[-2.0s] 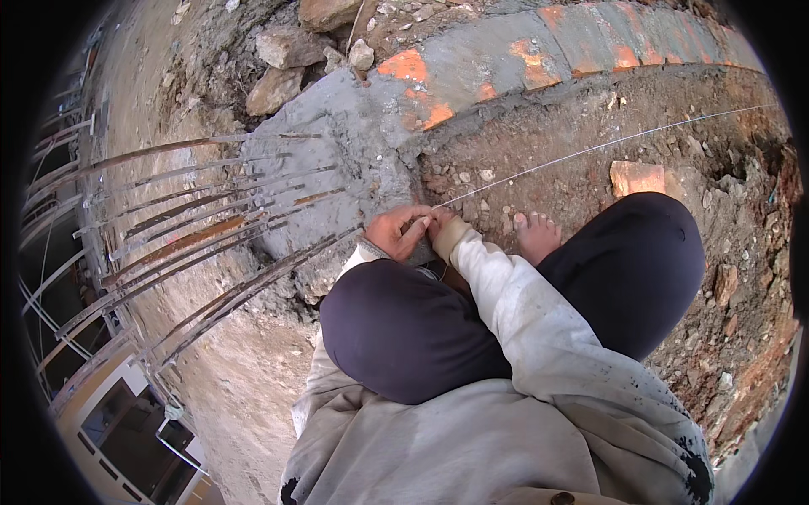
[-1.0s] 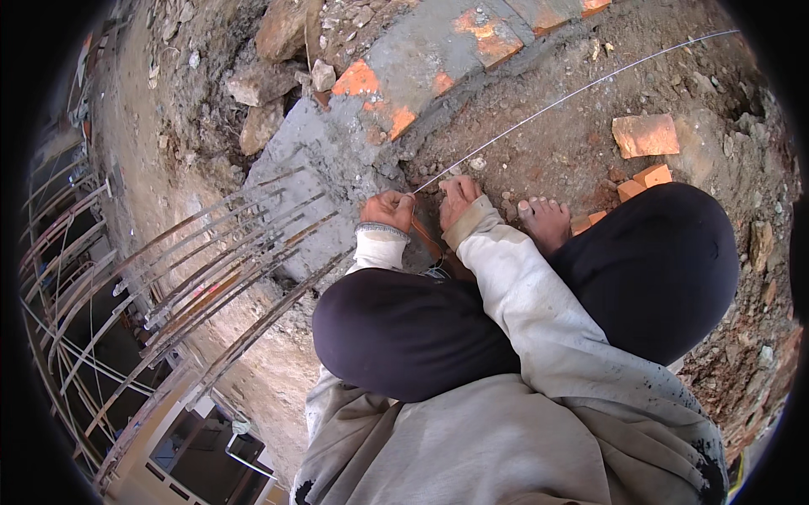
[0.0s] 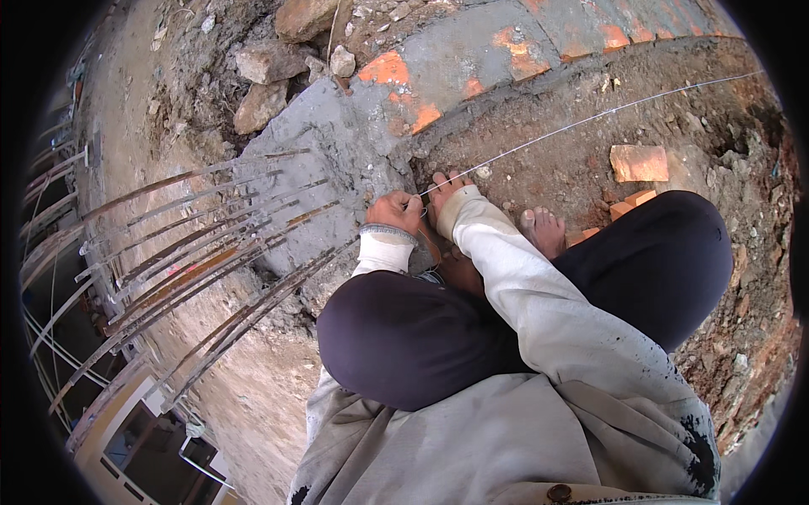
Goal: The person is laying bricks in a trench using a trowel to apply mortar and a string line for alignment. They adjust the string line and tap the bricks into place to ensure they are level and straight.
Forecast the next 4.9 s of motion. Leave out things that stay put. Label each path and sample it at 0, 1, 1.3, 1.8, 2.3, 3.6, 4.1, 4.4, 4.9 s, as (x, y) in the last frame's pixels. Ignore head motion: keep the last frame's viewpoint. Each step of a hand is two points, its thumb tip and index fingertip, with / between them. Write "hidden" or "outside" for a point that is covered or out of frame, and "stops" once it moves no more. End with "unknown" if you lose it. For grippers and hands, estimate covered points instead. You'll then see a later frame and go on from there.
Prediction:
white string line: (575, 124) (582, 124) (578, 137) (573, 142) (560, 144) (556, 146) (560, 145) stops
left hand: (415, 202)/(409, 207) (422, 201)/(416, 205) (424, 208)/(419, 204) (425, 240)/(429, 233) (423, 251)/(431, 248) (405, 229)/(409, 224) stops
right hand: (440, 212)/(437, 187) (453, 181)/(451, 183) (450, 197)/(450, 203) (423, 215)/(436, 216) (422, 202)/(426, 227) stops

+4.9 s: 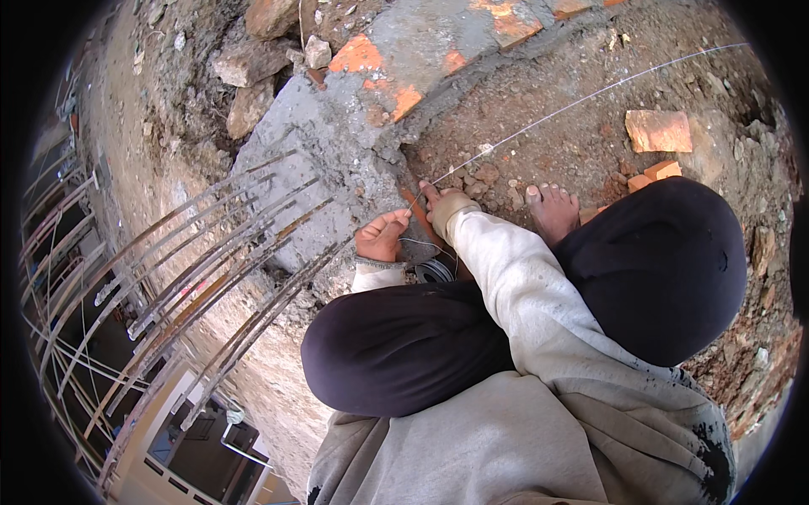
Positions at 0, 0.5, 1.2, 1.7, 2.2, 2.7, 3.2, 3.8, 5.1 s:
white string line: (569, 106) (570, 105) (569, 105) (569, 106) (570, 104) (569, 104) (570, 101) (568, 113) (626, 69)
left hand: (399, 220)/(403, 213) (400, 218)/(403, 211) (399, 219)/(402, 212) (398, 219)/(403, 212) (397, 221)/(402, 212) (396, 222)/(401, 214) (399, 220)/(403, 212) (409, 228)/(414, 223) (391, 255)/(390, 256)
right hand: (420, 186)/(430, 208) (419, 186)/(431, 211) (421, 194)/(429, 205) (419, 187)/(432, 208) (420, 188)/(433, 208) (417, 197)/(429, 203) (421, 205)/(426, 191) (425, 201)/(435, 192) (457, 163)/(453, 157)

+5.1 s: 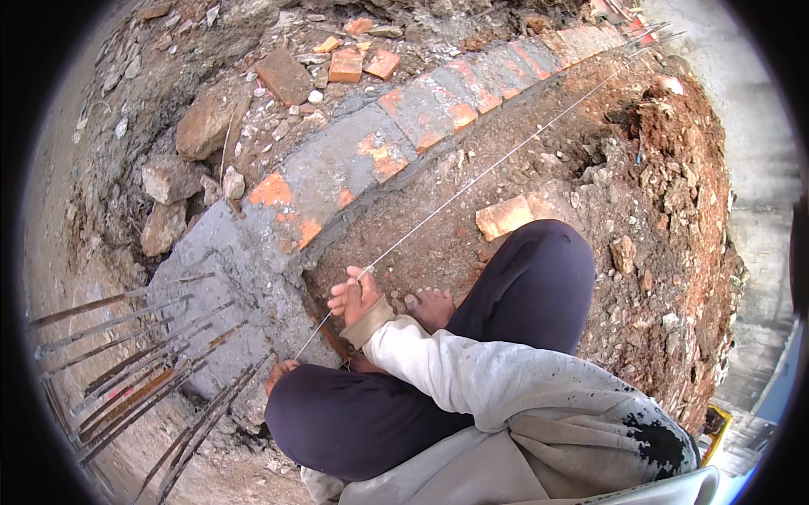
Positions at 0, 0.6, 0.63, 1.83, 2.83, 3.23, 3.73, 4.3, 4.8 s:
white string line: (474, 181) (500, 181) (499, 184) (459, 207) (543, 130) stops
left hand: (300, 374)/(299, 376) (294, 359)/(292, 360) (296, 359)/(293, 361) (297, 365)/(288, 362) outside (115, 487)/(132, 451) outside unknown
right hand: (352, 280)/(347, 277) (332, 354)/(335, 347) (332, 355)/(334, 348) (289, 285)/(292, 288) (562, 207)/(547, 207) (697, 413)/(682, 413) unknown

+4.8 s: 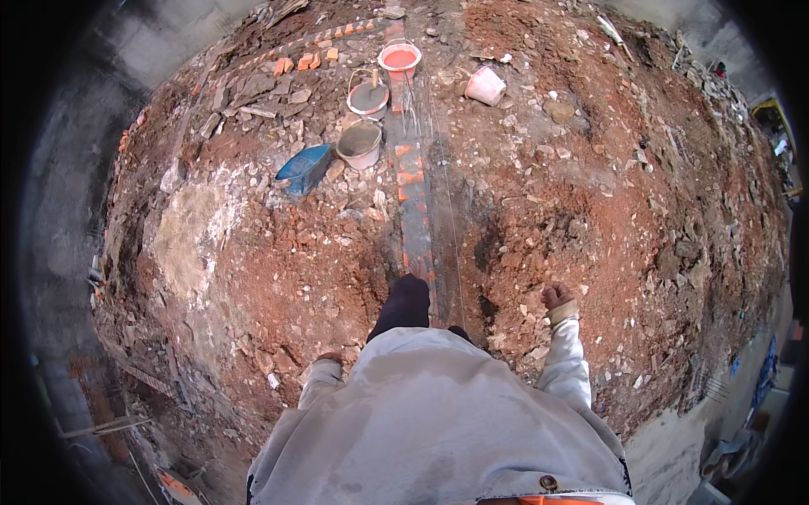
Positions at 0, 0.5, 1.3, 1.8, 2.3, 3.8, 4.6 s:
white string line: (451, 221) (451, 221) (451, 221) (451, 221) (451, 221) (451, 221) (444, 143)
wooden-handled trowel: (374, 80) (374, 80) (374, 80) (374, 80) (374, 80) (384, 79) (425, 76)
left hand: (338, 349)/(341, 352) (383, 197)/(387, 194) (444, 41)/(460, 42) (432, 4)/outside (428, 20)/(423, 23) (462, 117)/(454, 116) (454, 160)/(443, 164)
right hand: (549, 292)/(547, 291) (544, 304)/(545, 305) (588, 86)/(587, 88) (501, 26)/(496, 28) (538, 34)/(539, 30) (390, 71)/(385, 67) (447, 86)/(442, 85)

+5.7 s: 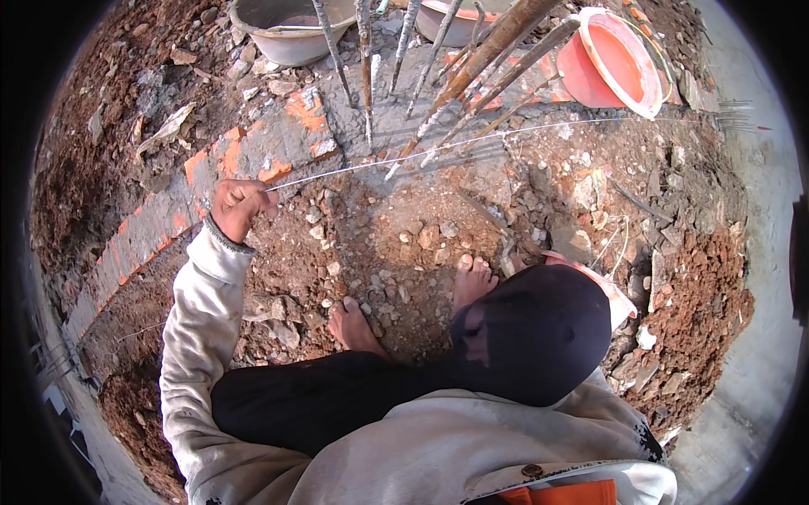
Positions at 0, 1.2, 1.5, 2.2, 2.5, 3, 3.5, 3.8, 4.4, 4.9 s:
white string line: (398, 159) (393, 159) (386, 157) (377, 160) (372, 159) (355, 159) (339, 166) (343, 162) (352, 157) (355, 160)
wooden-handled trowel: (501, 234) (484, 228) (481, 218) (464, 224) (448, 227) (387, 186) (373, 217) (387, 211) (397, 221) (388, 215)
left hand: (260, 200)/(267, 212) (260, 193)/(268, 207) (258, 192)/(269, 205) (257, 191)/(264, 205) (262, 192)/(269, 205) (265, 186)/(275, 197) stops
right hand: (462, 266)/(474, 257) (467, 270)/(466, 270) (491, 254)/(489, 252) (471, 276)/(469, 265) (463, 280)/(470, 254) (425, 230)/(422, 203) (419, 253)/(406, 226) (436, 274)/(423, 230) (439, 266)/(429, 235) (421, 255)/(412, 223)

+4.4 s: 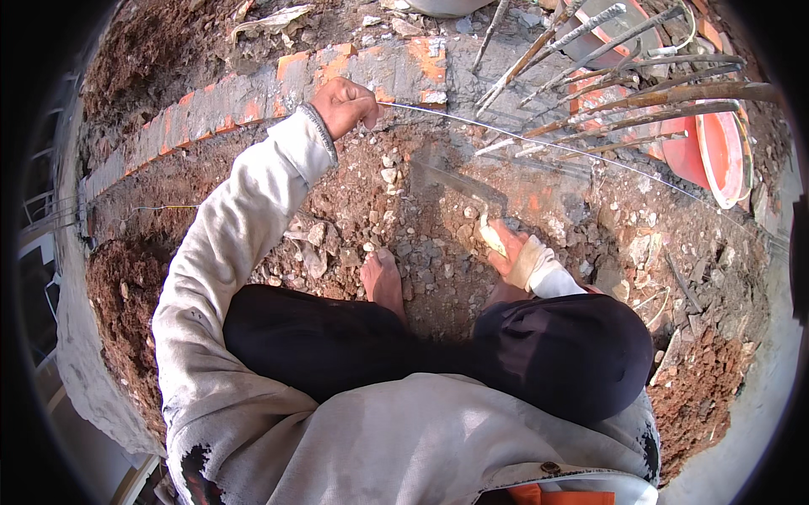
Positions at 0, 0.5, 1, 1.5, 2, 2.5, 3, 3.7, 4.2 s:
white string line: (461, 119) (463, 122) (457, 119) (462, 122) (456, 124) (452, 127) (460, 127) (502, 142) (505, 143)
wooden-handled trowel: (474, 197) (464, 189) (455, 183) (457, 186) (452, 174) (441, 167) (447, 161) (554, 200) (577, 215)
right hand: (494, 257)/(496, 223) (480, 239)/(483, 206) (472, 231)/(474, 203) (475, 234)/(477, 204) (467, 221)/(470, 190) (466, 215)/(471, 185) (467, 208)/(475, 187) (582, 248)/(586, 227) (595, 246)/(600, 231)

